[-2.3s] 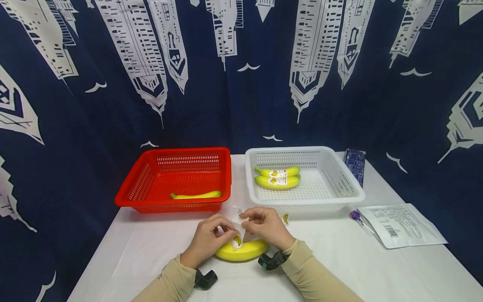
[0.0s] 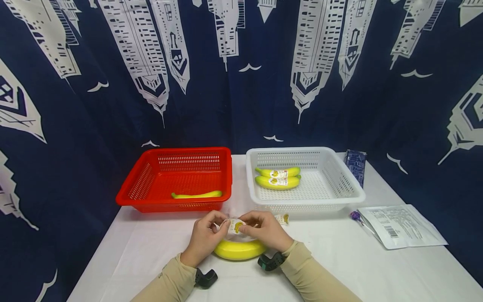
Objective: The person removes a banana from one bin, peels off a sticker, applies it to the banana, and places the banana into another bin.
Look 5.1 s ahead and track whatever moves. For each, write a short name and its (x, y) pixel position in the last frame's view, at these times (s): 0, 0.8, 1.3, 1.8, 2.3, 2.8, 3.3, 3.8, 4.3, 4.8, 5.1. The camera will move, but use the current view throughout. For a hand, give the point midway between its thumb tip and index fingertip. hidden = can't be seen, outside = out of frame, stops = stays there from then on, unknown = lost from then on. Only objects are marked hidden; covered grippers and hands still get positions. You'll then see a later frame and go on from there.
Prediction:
white banana label sticker: (235, 226) (241, 242) (239, 247) stops
left hand: (234, 223) (240, 240) (239, 248) (242, 249) (240, 244) (239, 242) (240, 246) (239, 247) (242, 247) (239, 246) (238, 246)
right hand: (244, 224) (250, 239) (250, 250) (248, 251) (249, 240) (247, 239) (243, 243) (248, 244) (246, 248) (248, 248) (250, 248)

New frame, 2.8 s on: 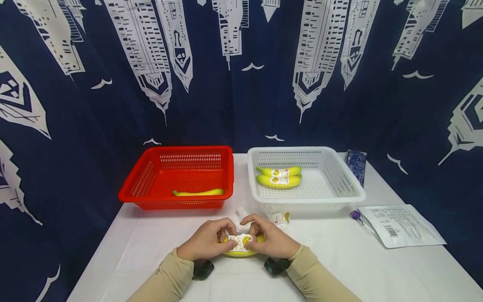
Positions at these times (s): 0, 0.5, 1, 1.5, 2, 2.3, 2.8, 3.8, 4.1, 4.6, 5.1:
yellow banana: (241, 249) (241, 249) (241, 249) (241, 248) (240, 247) (240, 246) (242, 247) (242, 251) (251, 256) (274, 257) (277, 258)
white banana label sticker: (241, 242) (241, 241) (241, 241) (241, 244) (240, 244) (240, 244) (241, 243) (242, 247) (252, 254) (280, 257) (283, 258)
left hand: (241, 240) (242, 244) (241, 245) (244, 245) (241, 244) (240, 244) (245, 246) (241, 248) (244, 241) (252, 210) (262, 200)
right hand: (249, 237) (245, 241) (250, 242) (248, 246) (250, 245) (252, 246) (247, 246) (254, 249) (265, 255) (290, 258) (291, 260)

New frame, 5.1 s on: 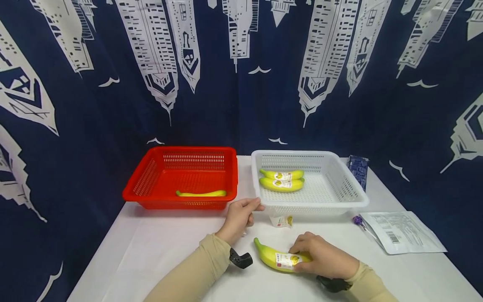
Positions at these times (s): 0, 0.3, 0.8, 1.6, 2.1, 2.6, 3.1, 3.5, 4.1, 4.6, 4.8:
yellow banana: (281, 261) (281, 258) (291, 195) (281, 192) (280, 194) (281, 195) (281, 194) (282, 195) (291, 197) stops
white banana label sticker: (288, 261) (287, 259) (296, 198) (283, 190) (282, 194) (283, 194) (283, 194) (283, 194) (289, 196) stops
left hand: (267, 203) (267, 203) (267, 204) (267, 204) (267, 205) (267, 204) (267, 205) (267, 206) (265, 207) (228, 174) (211, 162)
right hand: (295, 263) (295, 259) (305, 202) (294, 192) (295, 196) (296, 195) (297, 195) (298, 195) (286, 184) (251, 180) (238, 190)

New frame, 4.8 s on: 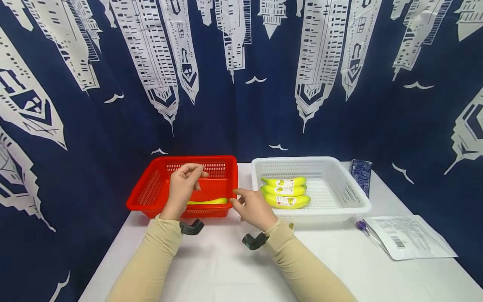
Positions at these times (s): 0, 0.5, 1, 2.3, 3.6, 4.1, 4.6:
yellow banana: (207, 201) (207, 201) (204, 200) (200, 185) (252, 253) (249, 260) (249, 260)
white banana label sticker: (290, 226) (290, 226) (290, 226) (290, 226) (290, 226) (290, 226) (280, 227)
left hand: (209, 169) (196, 185) (192, 204) (194, 195) (237, 253) (236, 258) (236, 257)
right hand: (236, 196) (235, 207) (236, 207) (236, 207) (285, 238) (280, 247) (285, 227)

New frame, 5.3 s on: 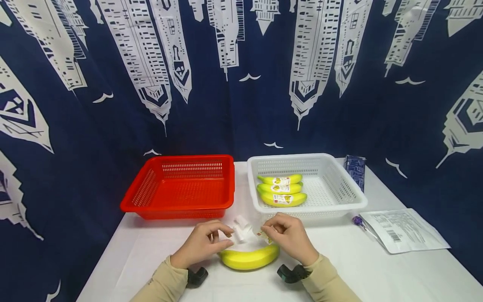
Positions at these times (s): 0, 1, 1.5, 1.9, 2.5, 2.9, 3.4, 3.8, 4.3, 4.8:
white banana label sticker: (265, 236) (245, 239) (244, 243) (248, 243) (244, 245) (246, 244) (248, 240) (247, 242) stops
left hand: (238, 239) (248, 232) (248, 235) (249, 239) (248, 237) (248, 236) (247, 235) (250, 238) stops
right hand: (268, 228) (257, 231) (254, 234) (256, 234) (257, 230) (259, 229) (262, 226) (258, 228) (254, 237) (254, 232)

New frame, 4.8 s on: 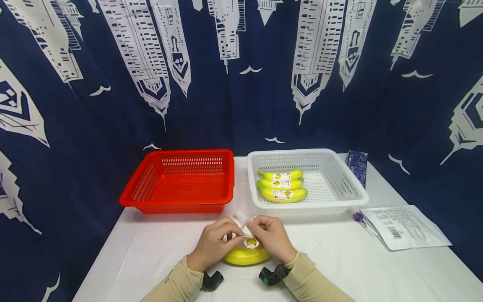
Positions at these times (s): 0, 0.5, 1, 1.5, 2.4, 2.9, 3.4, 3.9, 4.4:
white banana label sticker: (250, 242) (244, 235) (246, 240) (245, 240) (245, 240) (245, 252) stops
left hand: (249, 238) (247, 235) (247, 240) (246, 239) (245, 237) (244, 252) (245, 255) (246, 252) (244, 248)
right hand: (254, 228) (257, 221) (255, 223) (254, 222) (255, 235) (257, 251) (257, 255) (257, 254) (258, 249)

